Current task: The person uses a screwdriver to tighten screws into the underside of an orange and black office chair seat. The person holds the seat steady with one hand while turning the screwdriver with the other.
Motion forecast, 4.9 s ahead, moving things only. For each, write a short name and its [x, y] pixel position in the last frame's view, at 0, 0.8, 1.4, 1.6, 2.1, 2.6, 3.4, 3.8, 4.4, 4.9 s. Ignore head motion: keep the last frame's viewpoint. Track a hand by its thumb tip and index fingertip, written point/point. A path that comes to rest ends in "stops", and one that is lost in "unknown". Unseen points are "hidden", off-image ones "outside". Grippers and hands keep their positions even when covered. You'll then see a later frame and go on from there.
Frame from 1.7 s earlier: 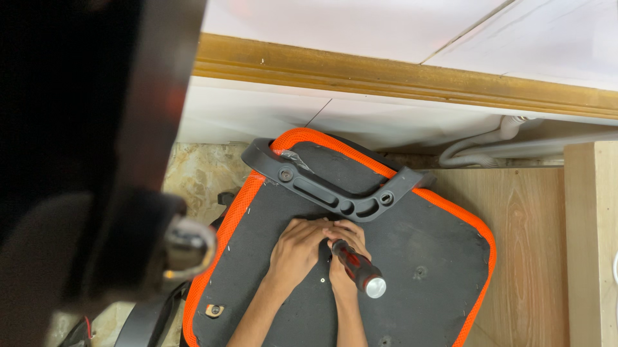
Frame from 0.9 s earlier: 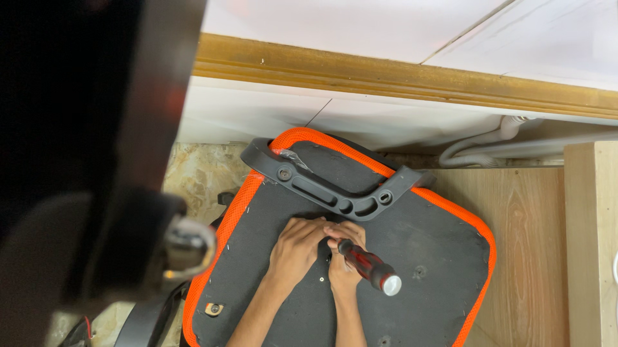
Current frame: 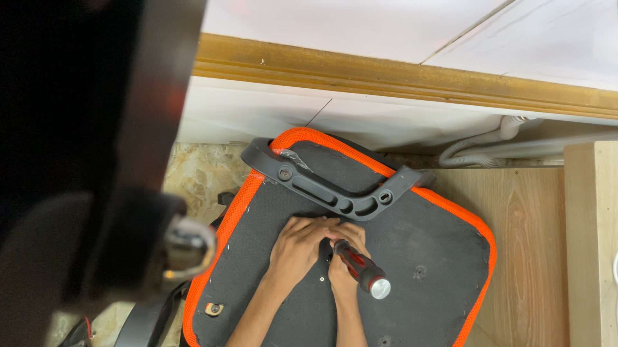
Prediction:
red and black screwdriver: [356, 263] [354, 265] [351, 266] [351, 268] [290, 268] [286, 266] [288, 260] [287, 261] [282, 259] [341, 277]
left hand: [322, 233]/[332, 225] [320, 234]/[331, 225] [318, 237]/[331, 228] [319, 233]/[328, 224] [318, 246]/[319, 231] [313, 233]/[318, 230] [315, 230]/[319, 227] [315, 231]/[318, 228] [309, 232]/[316, 225] [352, 256]/[358, 246]
right hand: [330, 237]/[326, 233] [325, 238]/[325, 237] [324, 238]/[327, 236] [318, 238]/[330, 237] [331, 230]/[331, 225] [320, 234]/[324, 217] [316, 233]/[320, 219] [317, 231]/[323, 219] [313, 231]/[321, 211] [373, 235]/[375, 226]

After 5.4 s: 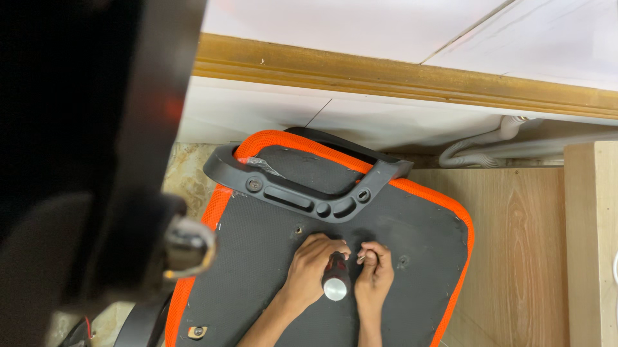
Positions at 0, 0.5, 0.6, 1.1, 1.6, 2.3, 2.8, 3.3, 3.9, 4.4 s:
red and black screwdriver: [336, 269] [297, 269] [282, 266] [228, 272] [259, 310] [291, 284] [313, 273] [326, 273] [319, 271] [290, 278]
orange and black office chair seat: [323, 267] [306, 267] [302, 267] [287, 269] [284, 272] [282, 273] [282, 274] [281, 273] [275, 279] [266, 283]
small silver screw: [360, 254] hidden hidden hidden [358, 234] [364, 235] [359, 237] [360, 235] [356, 239] [344, 238]
left hand: [334, 261]/[343, 251] [319, 262]/[319, 252] [304, 248]/[309, 246] [269, 244]/[275, 245] [297, 259]/[303, 261] [312, 256]/[318, 254] [325, 268]/[329, 253] [337, 261]/[335, 252] [325, 265]/[325, 255] [308, 264]/[310, 260]
right hand: [368, 249]/[363, 246] [318, 257]/[315, 252] [315, 255]/[310, 253] [298, 255]/[294, 256] [355, 233]/[361, 226] [364, 237]/[366, 228] [358, 238]/[361, 233] [356, 235]/[362, 235] [351, 236]/[355, 234] [339, 235]/[344, 233]

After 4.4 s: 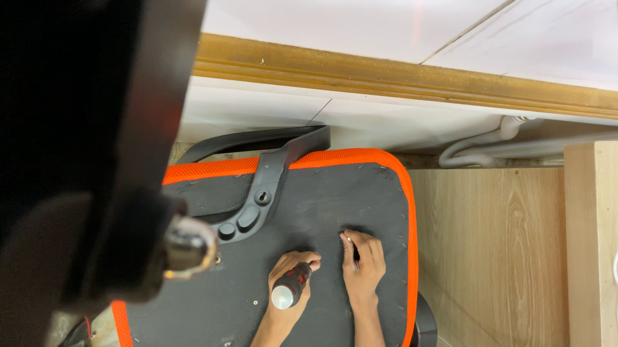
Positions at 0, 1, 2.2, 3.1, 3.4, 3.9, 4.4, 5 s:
red and black screwdriver: [295, 279] [284, 267] [265, 276] [313, 223] [328, 223] [330, 232] [336, 236] [320, 238]
orange and black office chair seat: [271, 283] [262, 284] [252, 289] [249, 290] [249, 290] [251, 291] [259, 288] [253, 292]
small silver screw: [348, 238] [335, 233] [324, 231] [320, 232] hidden hidden hidden hidden
left hand: [313, 265]/[315, 260] [300, 259]/[303, 252] [291, 261]/[292, 258] [292, 255]/[290, 250] [297, 255]/[297, 251] [298, 259]/[298, 255] [302, 262]/[303, 258] [292, 265]/[293, 263]
right hand: [343, 236]/[348, 234] [336, 235]/[334, 226] [313, 236]/[324, 227] [314, 233]/[321, 227] [323, 235]/[317, 225] [321, 236]/[318, 230] [338, 238]/[337, 237] [324, 240]/[330, 237]

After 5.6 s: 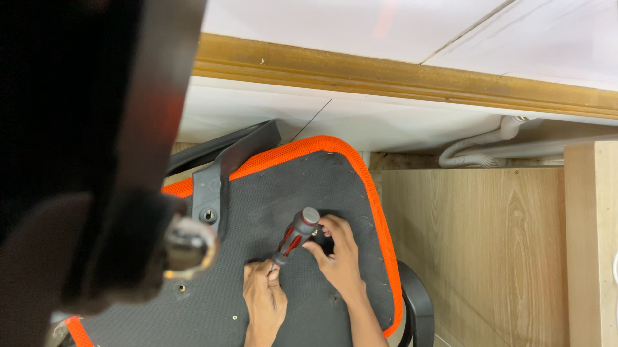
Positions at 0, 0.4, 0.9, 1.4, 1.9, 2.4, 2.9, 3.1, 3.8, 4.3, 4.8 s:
red and black screwdriver: [293, 239] [235, 284] [237, 309] [270, 314] [365, 277] [372, 247] [387, 247] [383, 251] [382, 256] [365, 258] [328, 213]
left hand: [277, 269]/[276, 262] [245, 280]/[246, 273] [248, 298]/[236, 292] [272, 297]/[260, 291] [314, 267]/[314, 254] [302, 242]/[299, 222] [304, 245]/[302, 224] [302, 245]/[302, 224] [304, 246]/[304, 224] [308, 248]/[306, 225] [304, 234]/[305, 224]
right hand: [308, 243]/[319, 226] [279, 282]/[266, 267] [250, 306]/[245, 293] [290, 297]/[284, 281] [323, 272]/[323, 266] [334, 236]/[333, 234] [344, 238]/[344, 233] [341, 238]/[340, 235] [339, 239]/[339, 239] [329, 237]/[326, 236] [315, 230]/[322, 228]

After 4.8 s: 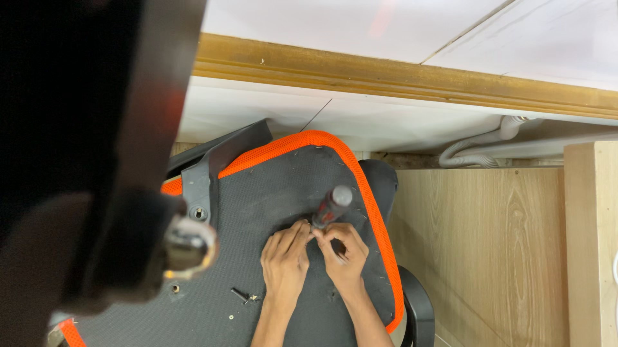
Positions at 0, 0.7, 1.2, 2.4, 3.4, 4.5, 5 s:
red and black screwdriver: [327, 213] [376, 244] [369, 252] [335, 262] [310, 275] [328, 267] [341, 262]
right hand: [314, 230]/[322, 228] [329, 232]/[327, 233] [325, 236]/[320, 237] [318, 251]/[313, 233] [307, 246]/[309, 238] [307, 241]/[309, 234] [309, 238]/[313, 234]

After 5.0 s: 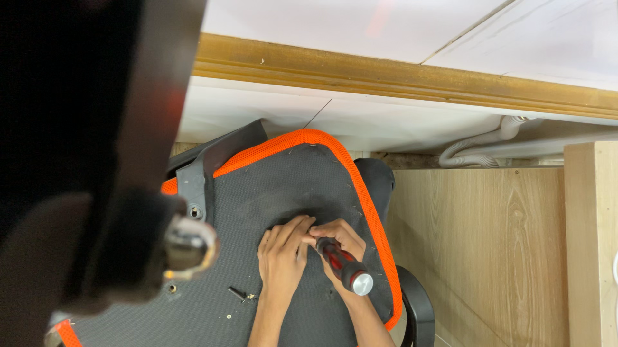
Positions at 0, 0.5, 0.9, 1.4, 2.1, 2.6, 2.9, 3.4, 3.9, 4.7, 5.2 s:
red and black screwdriver: [340, 261] [336, 260] [326, 269] [339, 264] [321, 269] [341, 255] [321, 261] [331, 263] [332, 256] [327, 262] [334, 256]
right hand: [308, 238]/[312, 234] [302, 239]/[308, 232] [303, 242]/[304, 233] [305, 237]/[308, 231] [299, 242]/[298, 233] [307, 236]/[304, 230] [299, 237]/[304, 229] [297, 239]/[302, 231] [301, 234]/[307, 228] [299, 241]/[305, 233] [307, 234]/[310, 229]

